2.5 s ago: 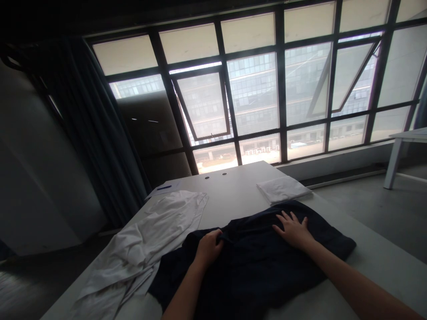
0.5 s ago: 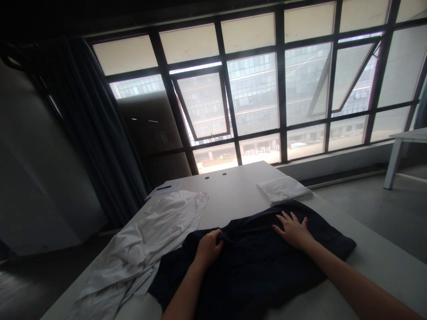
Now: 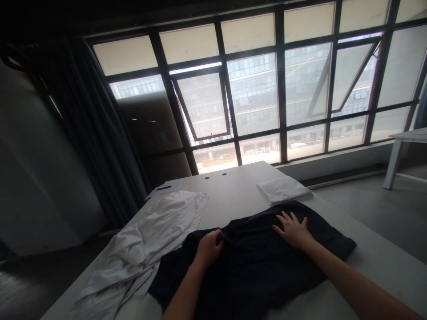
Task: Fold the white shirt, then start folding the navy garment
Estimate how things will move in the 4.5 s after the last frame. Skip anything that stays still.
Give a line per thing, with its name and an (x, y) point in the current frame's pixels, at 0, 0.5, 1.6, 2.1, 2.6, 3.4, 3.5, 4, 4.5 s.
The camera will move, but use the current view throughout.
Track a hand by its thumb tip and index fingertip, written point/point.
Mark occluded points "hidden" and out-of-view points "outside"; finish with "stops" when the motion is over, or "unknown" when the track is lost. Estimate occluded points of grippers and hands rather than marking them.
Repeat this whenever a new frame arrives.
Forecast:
left hand: (222, 240)/(224, 240) (212, 231)/(215, 227) (229, 267)/(236, 256) (229, 252)/(223, 231) (222, 251)/(224, 229) (236, 250)/(237, 246) (238, 256)/(240, 249) (229, 238)/(239, 253) (242, 254)/(235, 231)
right hand: (274, 226)/(277, 215) (274, 226)/(277, 216) (286, 222)/(290, 221) (291, 221)/(290, 211) (291, 219)/(290, 212) (249, 269)/(239, 253) stops

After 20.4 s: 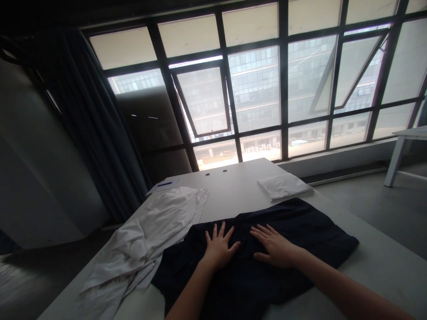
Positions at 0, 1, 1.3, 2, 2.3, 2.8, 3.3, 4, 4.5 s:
navy garment: (254, 253) (254, 253) (254, 254) (251, 249) (249, 248) (248, 244) (249, 238) stops
right hand: (255, 258)/(249, 232) (284, 216)/(287, 205) (286, 217)/(288, 206) (258, 242)/(257, 225) (257, 239)/(257, 223) (262, 235)/(262, 218) (262, 227)/(268, 212) (257, 237)/(255, 234) (249, 272)/(245, 269)

